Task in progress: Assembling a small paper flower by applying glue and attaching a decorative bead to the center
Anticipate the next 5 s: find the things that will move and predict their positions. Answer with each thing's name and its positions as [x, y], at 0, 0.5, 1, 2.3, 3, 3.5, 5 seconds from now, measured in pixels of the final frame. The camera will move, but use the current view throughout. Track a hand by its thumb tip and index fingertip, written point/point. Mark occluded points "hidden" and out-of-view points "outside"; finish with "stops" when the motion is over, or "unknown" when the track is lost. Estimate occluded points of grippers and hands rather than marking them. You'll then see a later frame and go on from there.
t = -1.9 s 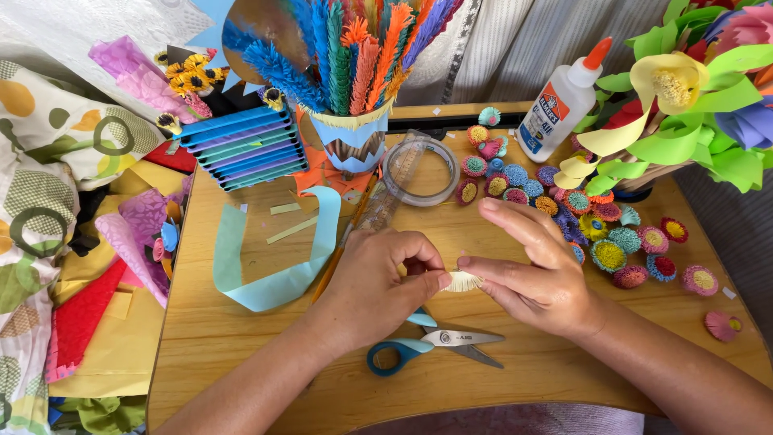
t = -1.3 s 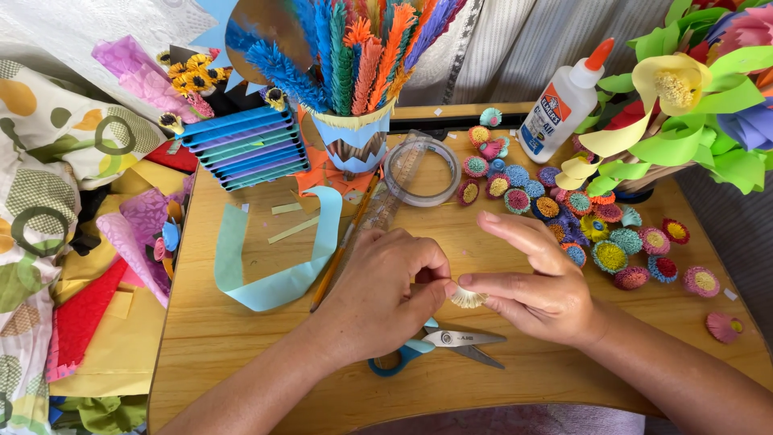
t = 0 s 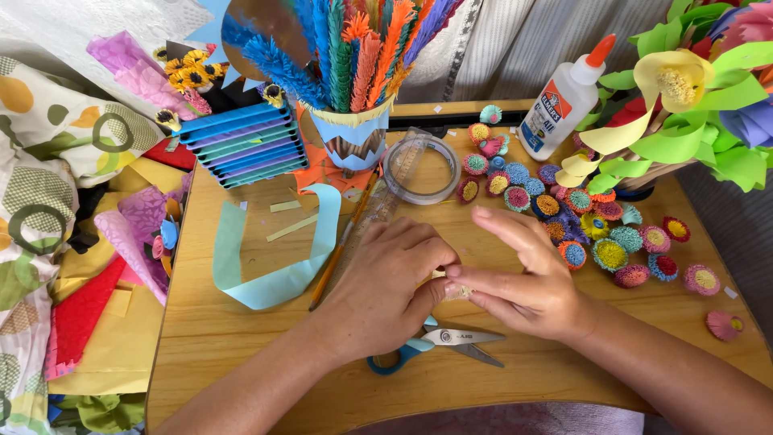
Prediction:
left hand: [452, 281]/[448, 275] [458, 278]/[456, 259] [451, 277]/[439, 282] [456, 287]/[446, 279] [458, 286]/[444, 285] [452, 286]/[441, 293] [452, 289]/[455, 282]
right hand: [471, 288]/[456, 275] [473, 279]/[462, 269] [478, 273]/[462, 267] [474, 293]/[458, 266] [477, 278]/[466, 268] [477, 285]/[464, 278] [469, 286]/[457, 283]

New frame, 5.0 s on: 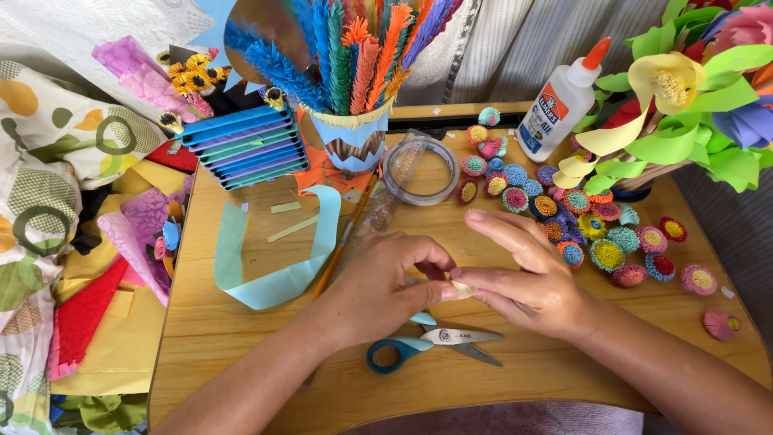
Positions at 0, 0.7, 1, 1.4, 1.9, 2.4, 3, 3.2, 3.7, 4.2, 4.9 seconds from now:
small cream fringed paper flower with teal center: [460, 290] [465, 298] [470, 300] [467, 279] [445, 247] [449, 256] [465, 288] [472, 279] [467, 283] [471, 305] [466, 289]
left hand: [451, 287]/[454, 280] [444, 295]/[442, 295] [460, 293]/[474, 262] [460, 286]/[463, 273] [433, 238]/[451, 243] [441, 247]/[453, 258] [466, 284]/[449, 281] [464, 284]/[453, 273] [454, 277]/[442, 283] [465, 302]/[475, 281] [460, 286]/[446, 278]
right hand: [467, 285]/[456, 281] [475, 292]/[463, 289] [478, 300]/[465, 291] [468, 287]/[472, 225] [466, 284]/[471, 253] [461, 288]/[459, 271] [471, 283]/[458, 272] [475, 277]/[465, 267] [479, 275]/[466, 269] [483, 309]/[470, 285] [472, 284]/[458, 270]

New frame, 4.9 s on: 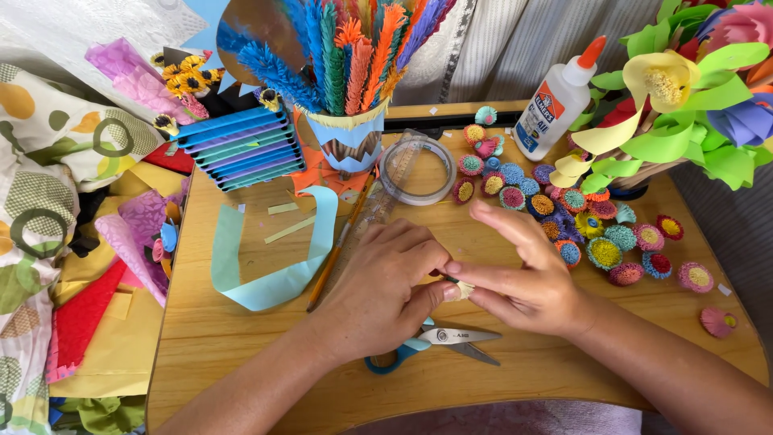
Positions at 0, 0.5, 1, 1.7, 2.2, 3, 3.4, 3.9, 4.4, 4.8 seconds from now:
left hand: [456, 286]/[442, 279] [457, 284]/[444, 274] [447, 279]/[438, 283] [447, 290]/[434, 290] [461, 285]/[473, 275] [459, 283]/[444, 275] [452, 279]/[438, 292] [458, 292]/[448, 279] [458, 288]/[454, 283] [450, 290]/[440, 286]
right hand: [469, 284]/[454, 270] [474, 275]/[462, 268] [477, 271]/[463, 266] [476, 298]/[460, 286] [473, 285]/[479, 206] [472, 274]/[460, 269] [472, 274]/[460, 269] [474, 297]/[460, 286] [463, 305]/[467, 258] [455, 288]/[447, 283]

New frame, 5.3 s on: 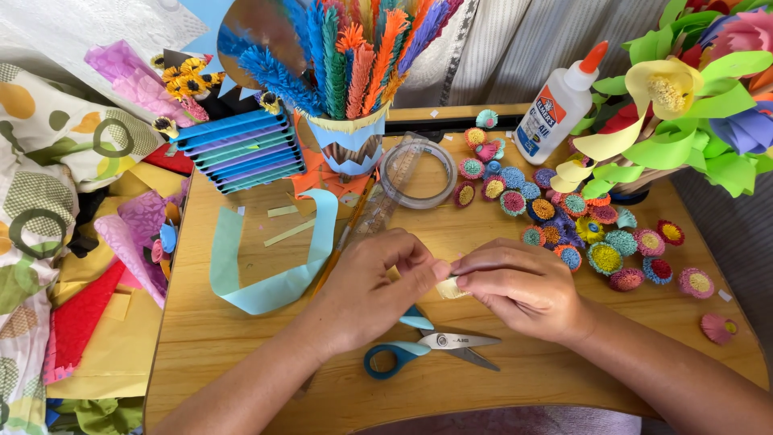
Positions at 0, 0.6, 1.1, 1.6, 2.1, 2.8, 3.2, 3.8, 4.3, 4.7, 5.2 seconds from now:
small cream fringed paper flower with teal center: [451, 288] [470, 271] [455, 284] [449, 295] [454, 303] [511, 274] [503, 281] [479, 306] [480, 304] [474, 299] [474, 298]
white Elmer's glue bottle with orange cap: [554, 111] [554, 111] [554, 111] [554, 111] [572, 94] [473, 154] [458, 241] [496, 249] [491, 257] [492, 255] [504, 246]
left hand: [440, 264]/[436, 279] [431, 269]/[439, 268] [420, 257]/[431, 250] [502, 206]/[514, 198] [551, 137]/[570, 132] [478, 171]/[470, 145] [429, 268]/[446, 220] [486, 259]/[486, 206] [507, 227]/[548, 197] [513, 232]/[536, 220] [517, 229]/[533, 215]
right hand: [467, 283]/[456, 289] [477, 272]/[475, 265] [462, 290]/[457, 277] [456, 303]/[449, 286] [461, 311]/[452, 296] [515, 277]/[511, 265] [504, 280]/[504, 274] [481, 304]/[478, 305] [486, 299]/[484, 301] [479, 298]/[477, 298] [476, 295]/[476, 293]

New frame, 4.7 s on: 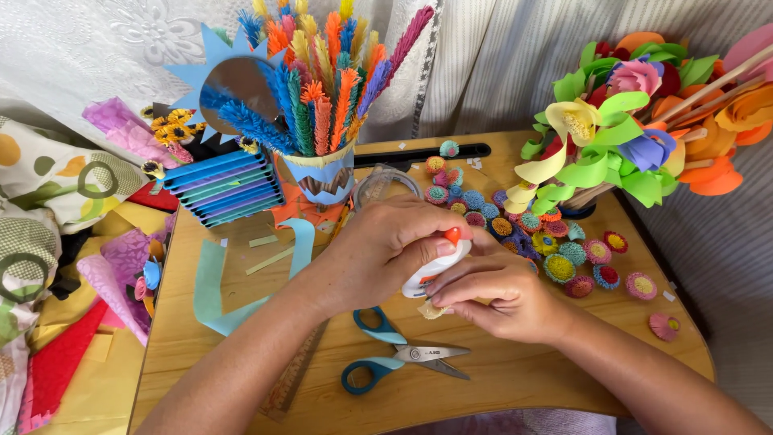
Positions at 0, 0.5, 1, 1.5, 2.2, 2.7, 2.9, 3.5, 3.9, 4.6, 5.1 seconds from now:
small cream fringed paper flower with teal center: [431, 309] [432, 309] [427, 307] [428, 307] [426, 294] [423, 293] [423, 294] [427, 300] [417, 300] [421, 319] [421, 319]
white Elmer's glue bottle with orange cap: [434, 266] [443, 258] [438, 250] [439, 255] [452, 239] [453, 246] [454, 244] [457, 248] [437, 252] [426, 270] [426, 272]
left hand: [455, 246]/[475, 234] [458, 243]/[471, 231] [460, 238]/[452, 235] [456, 240]/[473, 225] [466, 234]/[476, 214] [458, 223]/[478, 209] [459, 222]/[479, 210] [455, 226]/[475, 231] [442, 207]/[474, 227] [436, 215]/[443, 228] [300, 221]/[309, 227]
right hand: [436, 308]/[433, 308] [434, 306]/[433, 304] [431, 302]/[429, 304] [434, 303]/[431, 305] [431, 291]/[431, 290] [428, 291]/[427, 288] [426, 292]/[423, 289] [434, 288]/[426, 290] [428, 295]/[422, 294] [431, 317]/[426, 313] [428, 317]/[427, 317]

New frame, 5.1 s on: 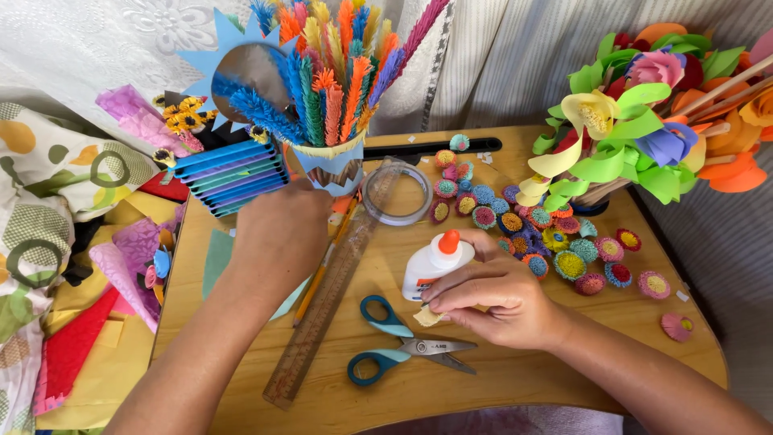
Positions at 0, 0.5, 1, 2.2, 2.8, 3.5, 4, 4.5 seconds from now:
small cream fringed paper flower with teal center: [428, 315] [434, 313] [449, 301] [492, 305] [498, 261] [449, 273] stops
white Elmer's glue bottle with orange cap: [434, 267] [437, 265] [439, 267] [447, 330] [382, 208] [324, 207] [349, 209] [348, 211]
left hand: [307, 214]/[316, 220] [326, 208]/[320, 208] [353, 211]/[387, 172] [419, 264]/[450, 258] [412, 247]/[411, 235] [381, 251]/[364, 213] [396, 251]/[388, 224] [393, 249]/[384, 220]
right hand: [434, 313]/[433, 313] [437, 309]/[439, 309] [454, 299]/[453, 291] [501, 317]/[497, 293] [501, 270]/[500, 257] [459, 287]/[451, 259] [465, 296]/[453, 267] [462, 293]/[448, 264]

